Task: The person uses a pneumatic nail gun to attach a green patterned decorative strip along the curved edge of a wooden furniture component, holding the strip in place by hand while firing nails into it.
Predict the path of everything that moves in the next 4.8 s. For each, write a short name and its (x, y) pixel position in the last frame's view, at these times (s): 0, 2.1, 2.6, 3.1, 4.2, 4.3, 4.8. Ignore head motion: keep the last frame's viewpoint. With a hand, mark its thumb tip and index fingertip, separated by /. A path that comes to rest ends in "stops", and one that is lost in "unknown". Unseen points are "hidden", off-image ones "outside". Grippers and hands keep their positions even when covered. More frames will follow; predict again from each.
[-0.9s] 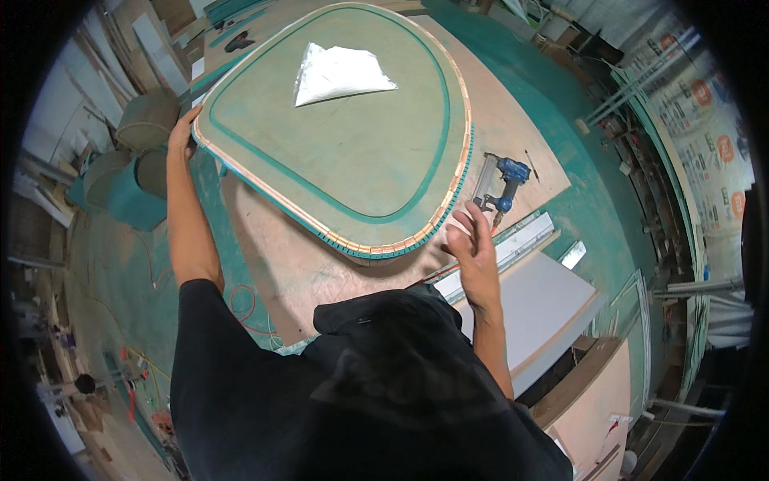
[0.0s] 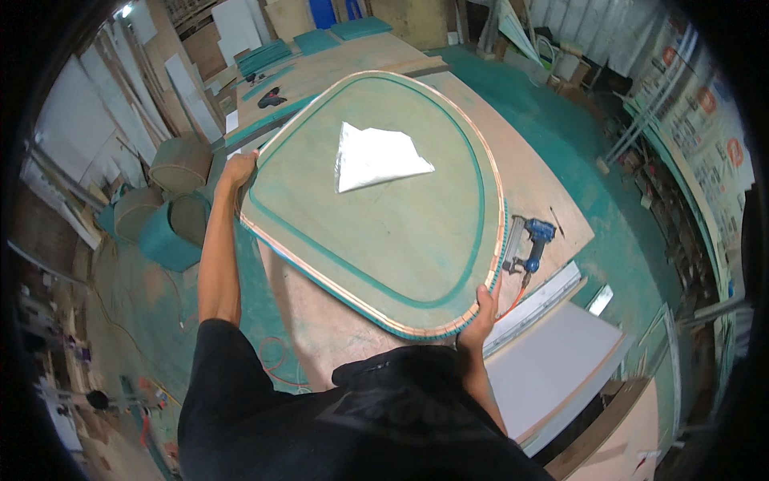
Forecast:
rounded wooden furniture component with green top: (375, 202) (365, 232) (370, 265) stops
left hand: (255, 150)/(250, 164) (212, 265)/(212, 276) unknown

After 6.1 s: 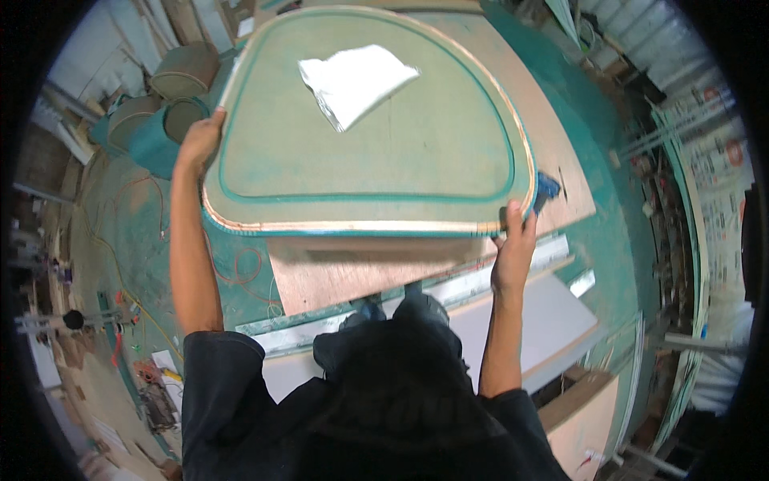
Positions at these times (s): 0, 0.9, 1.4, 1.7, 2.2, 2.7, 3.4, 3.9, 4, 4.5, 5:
rounded wooden furniture component with green top: (367, 130) (353, 163) (360, 172) (351, 168) (371, 163) (350, 153) (360, 170) (352, 166) (362, 173) (350, 161) (408, 165)
left hand: (215, 110)/(217, 129) (218, 239)/(230, 256) (276, 268)/(287, 281) (271, 264)/(291, 270) (264, 287)/(267, 295) (209, 84)/(235, 94) (200, 216)/(203, 184) (185, 252)/(197, 233) (175, 232)/(195, 227) (222, 115)/(239, 94) (262, 180)/(250, 147)
right hand: (508, 205)/(518, 197) (535, 170)/(527, 160) (511, 94)/(495, 93) (514, 90)/(497, 87) (498, 229)/(499, 214) (478, 263)/(485, 240) (565, 222)/(533, 199) (554, 160)/(523, 150) (554, 162)/(522, 151) (510, 223)/(526, 217) (557, 160)/(549, 152)

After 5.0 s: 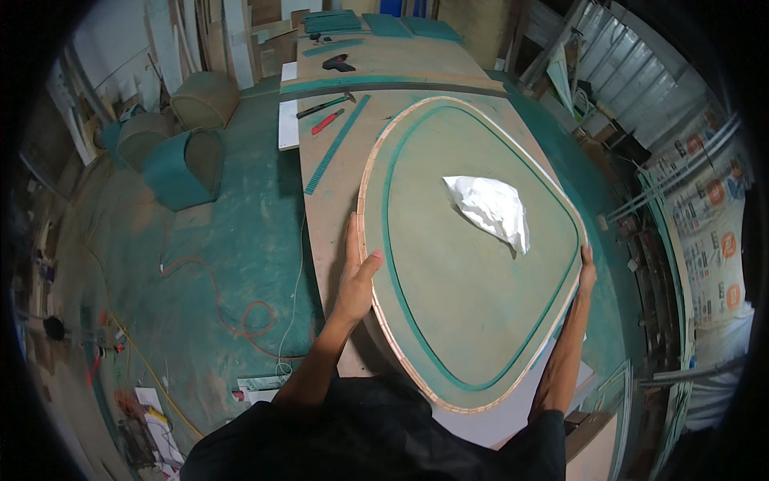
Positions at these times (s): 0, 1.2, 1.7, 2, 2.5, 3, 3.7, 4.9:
rounded wooden furniture component with green top: (469, 247) (452, 217) (427, 210) (435, 225) (422, 234) (437, 214) (432, 212) (426, 219)
left hand: (379, 253)/(357, 215) (485, 119)/(471, 122) (422, 94)/(414, 102) (407, 84)/(400, 92) (318, 106)/(315, 118) (315, 108)/(315, 121) (313, 123)/(313, 151) (307, 125)/(308, 143)
right hand: (585, 246)/(577, 238) (475, 359)/(503, 372) (459, 377)/(500, 380) (458, 393)/(504, 388) (535, 372)/(545, 343) (550, 347)/(552, 321) (569, 273)/(562, 273) (557, 248)/(550, 244)

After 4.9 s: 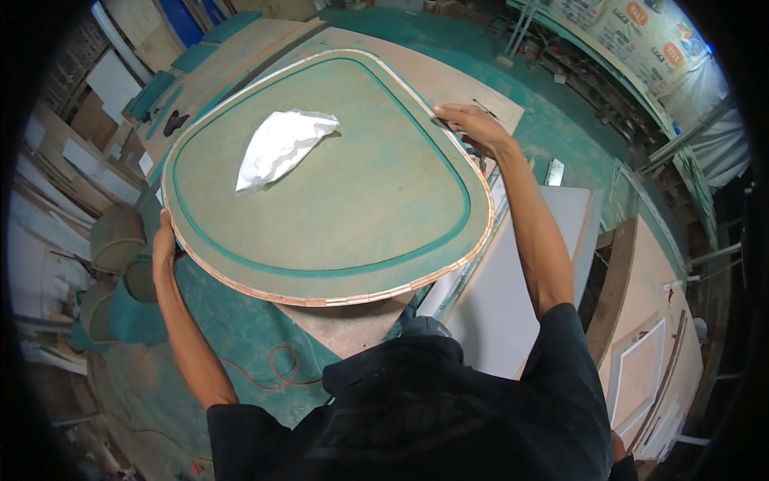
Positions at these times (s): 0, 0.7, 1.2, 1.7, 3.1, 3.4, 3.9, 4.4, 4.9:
rounded wooden furniture component with green top: (324, 180) (313, 203) (319, 204) (310, 191) (313, 185) stops
left hand: (163, 207)/(180, 214) (153, 218)/(165, 226) (155, 218)/(169, 220) (328, 379)/(330, 381) (211, 308)/(214, 314) (197, 225)/(199, 233) (208, 203)/(209, 214) (222, 218)/(230, 204) (224, 221)/(232, 213)
right hand: (438, 114)/(433, 115) (425, 113)/(421, 118) (507, 199)/(483, 185) (477, 233)/(490, 213) (455, 285)/(465, 273) (420, 343)/(431, 329) (275, 308)/(317, 307) (231, 293)/(255, 289) (219, 271)/(232, 278)

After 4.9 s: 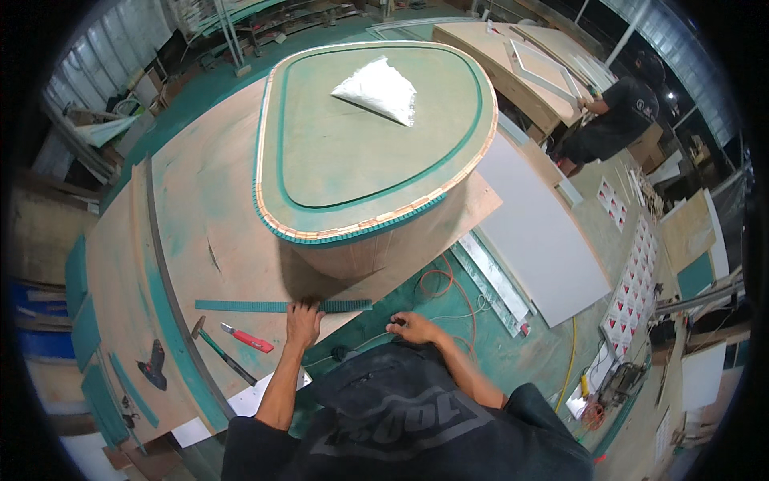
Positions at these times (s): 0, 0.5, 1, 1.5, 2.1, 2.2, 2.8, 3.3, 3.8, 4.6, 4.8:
green ribbed decorative strip: (281, 307) (309, 315) (316, 315) (325, 311) (333, 314) (328, 316) (335, 310) (317, 296) (318, 304) (343, 306) (347, 301)
left hand: (324, 314)/(318, 299) (355, 311)/(353, 298) (365, 315)/(360, 299) (297, 315)/(288, 324) (281, 301)/(273, 317) (275, 305)/(267, 318) (273, 301)/(251, 302) (254, 290)/(243, 279) (245, 298)/(230, 289) (262, 305)/(250, 302) (259, 306)/(248, 300)
right hand: (387, 326)/(393, 321) (385, 323)/(394, 297) (402, 312)/(402, 296) (415, 308)/(415, 290) (416, 317)/(413, 296) (414, 322)/(411, 303) (427, 319)/(421, 303) (444, 304)/(440, 287) (444, 299)/(437, 283) (434, 295)/(430, 284) (444, 289)/(440, 274)

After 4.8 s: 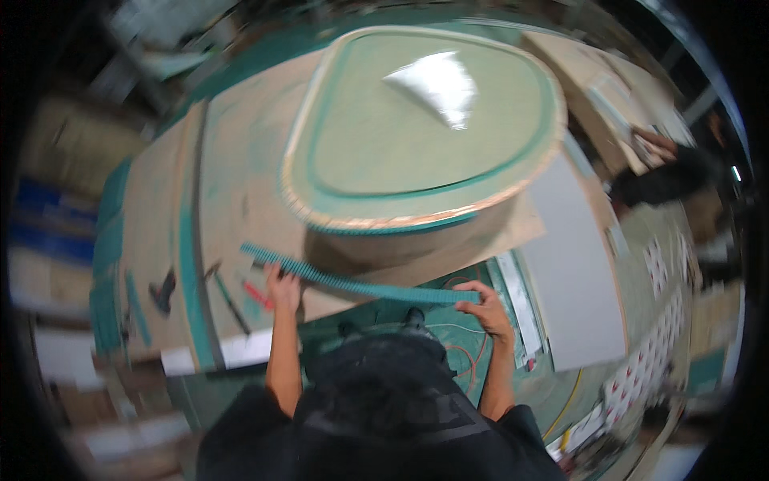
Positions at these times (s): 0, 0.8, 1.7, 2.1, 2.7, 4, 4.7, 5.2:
green ribbed decorative strip: (358, 287) (349, 289) (408, 299) (473, 301) (579, 266) (557, 122) (550, 124) (543, 126)
left hand: (276, 266)/(269, 258) (276, 284)/(285, 270) (322, 287)/(317, 281) (409, 294)/(381, 280) (519, 244)/(506, 245) (538, 186)/(524, 190) (537, 179)/(517, 214) (534, 182)/(513, 217)
right hand: (456, 306)/(457, 289) (487, 267)/(482, 253) (552, 290)/(547, 284) (603, 304)/(604, 292) (657, 248)/(652, 244) (499, 44)/(496, 52) (488, 53)/(483, 56) (476, 51)/(474, 56)

